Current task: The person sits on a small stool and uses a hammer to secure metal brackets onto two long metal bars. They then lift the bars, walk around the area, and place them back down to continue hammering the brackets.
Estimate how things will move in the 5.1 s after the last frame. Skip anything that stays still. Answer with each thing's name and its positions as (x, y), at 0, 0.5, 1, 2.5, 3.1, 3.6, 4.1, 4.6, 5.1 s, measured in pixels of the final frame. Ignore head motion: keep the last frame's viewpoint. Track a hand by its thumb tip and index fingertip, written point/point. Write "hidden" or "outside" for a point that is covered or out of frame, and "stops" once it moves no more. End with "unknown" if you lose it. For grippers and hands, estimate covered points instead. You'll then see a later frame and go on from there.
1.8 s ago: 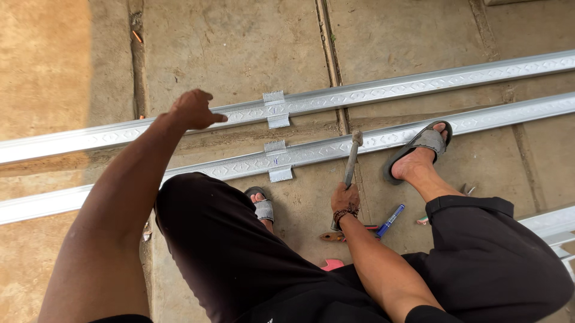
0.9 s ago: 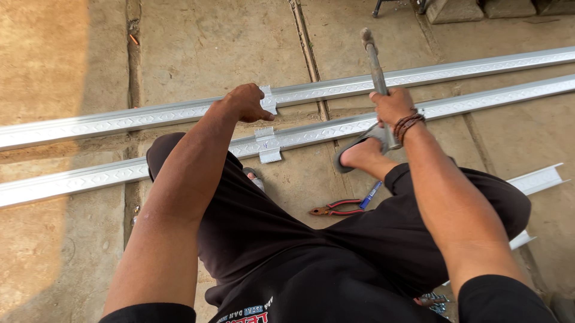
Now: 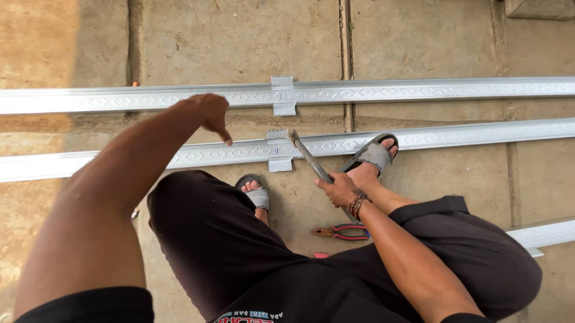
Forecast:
hammer: (314, 165) (319, 157) (315, 152) (325, 114) hidden hidden hidden hidden hidden
left hand: (227, 146)/(214, 124) (240, 164)/(240, 135) (240, 160)/(241, 136) (246, 124)/(234, 96) (274, 124)/(263, 85) (278, 125)/(257, 118) (258, 136)/(229, 128) (229, 123)/(198, 115) (242, 111)/(216, 81)
right hand: (316, 182)/(327, 189) (319, 179)/(326, 185) (316, 177)/(326, 183) (333, 135)/(339, 146) (457, 193)/(467, 187) (439, 160)/(446, 156) unknown

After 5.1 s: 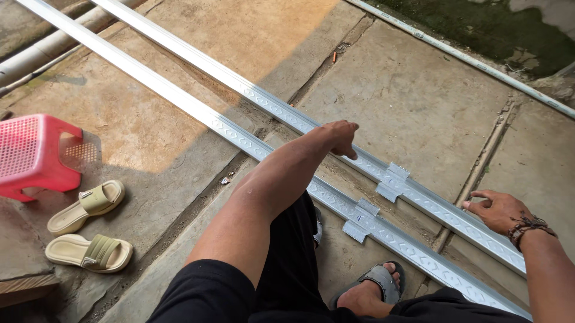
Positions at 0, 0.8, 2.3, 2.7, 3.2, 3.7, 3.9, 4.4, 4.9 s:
left hand: (355, 160)/(349, 136) (345, 178)/(345, 155) (344, 167)/(356, 135) (345, 167)/(356, 134) (350, 162)/(360, 128) stops
right hand: (463, 206)/(475, 198) (458, 216)/(467, 207) (447, 199)/(457, 200) (448, 203)/(457, 202) (473, 206)/(484, 200) (474, 210)/(484, 204) stops

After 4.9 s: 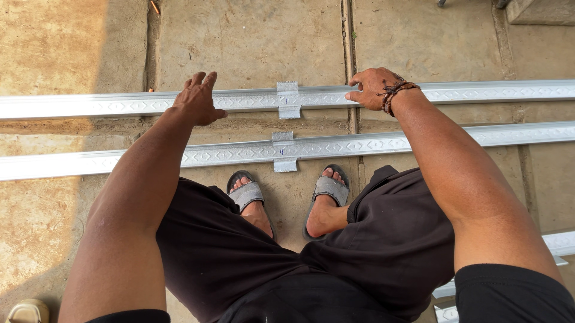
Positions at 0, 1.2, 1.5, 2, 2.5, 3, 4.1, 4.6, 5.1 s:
long silver metal bar with bracket tabs: (284, 151) (284, 151) (284, 151) (284, 151) (284, 151) (284, 151) (295, 169) (295, 170) (299, 159)
left hand: (227, 116)/(213, 72) (228, 117)/(214, 74) (229, 116)/(216, 72) (218, 100)/(197, 46) (214, 100)/(200, 48) (211, 100)/(198, 49) (216, 182)/(218, 155) (213, 177)/(220, 163) (218, 168)/(224, 149)
right hand: (349, 98)/(353, 87) (347, 98)/(352, 88) (345, 97)/(348, 79) (329, 86)/(335, 27) (314, 96)/(305, 42) (324, 97)/(313, 44) (348, 175)/(345, 142) (354, 171)/(348, 147) (356, 158)/(350, 133)

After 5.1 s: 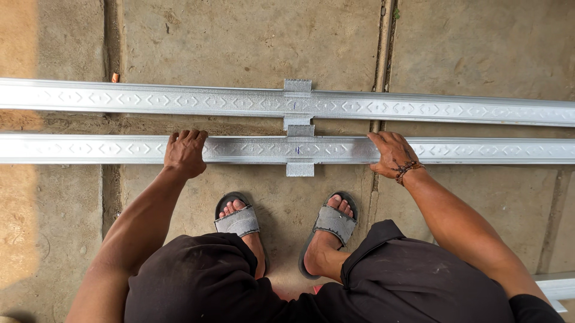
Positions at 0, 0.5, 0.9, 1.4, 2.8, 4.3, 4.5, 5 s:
long silver metal bar with bracket tabs: (300, 150) (297, 142) (297, 143) (296, 148) (296, 146) (297, 136) (313, 142) (313, 142)
left hand: (196, 161)/(204, 134) (195, 152)/(202, 126) (193, 154)/(199, 112) (193, 161)/(196, 115) (201, 147)/(204, 121) (229, 146)/(218, 105) (282, 125)/(274, 90) (517, 218)/(482, 161)
right hand: (371, 168)/(371, 134) (368, 161)/(368, 126) (367, 163)/(367, 127) (365, 169)/(370, 125) (363, 165)/(366, 132) (365, 160)/(371, 128) (370, 164)/(373, 133) (353, 142)/(356, 99)

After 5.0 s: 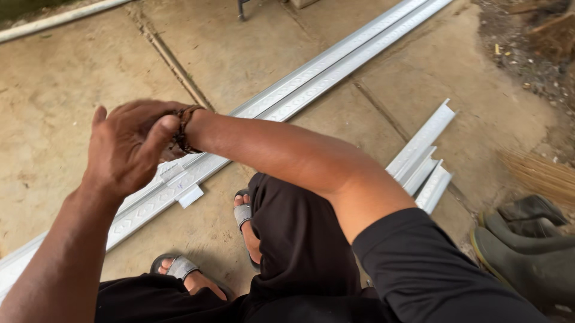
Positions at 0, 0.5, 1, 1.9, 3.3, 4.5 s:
long silver metal bar with bracket tabs: (181, 181) (181, 181) (181, 181) (164, 184) outside outside
left hand: (177, 120)/(174, 110) (177, 129)/(163, 131) (138, 199)/(117, 184) (124, 215)/(129, 213) outside outside
right hand: (162, 155)/(149, 133) (172, 165)/(164, 145) (219, 120)/(220, 117) (240, 138)/(236, 134) outside outside

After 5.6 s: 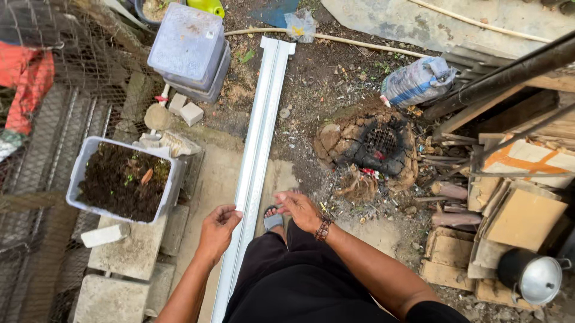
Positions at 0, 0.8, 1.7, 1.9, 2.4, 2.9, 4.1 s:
left hand: (239, 215)/(236, 210) (239, 198)/(236, 200) (262, 134)/(261, 137) (259, 136)/(258, 139) (250, 171)/(250, 170) (272, 240)/(273, 238) outside
right hand: (284, 197)/(276, 198) (266, 136)/(264, 144) (265, 80)/(268, 92) (257, 84)/(261, 93) (227, 112)/(234, 120) (212, 215)/(222, 214) outside

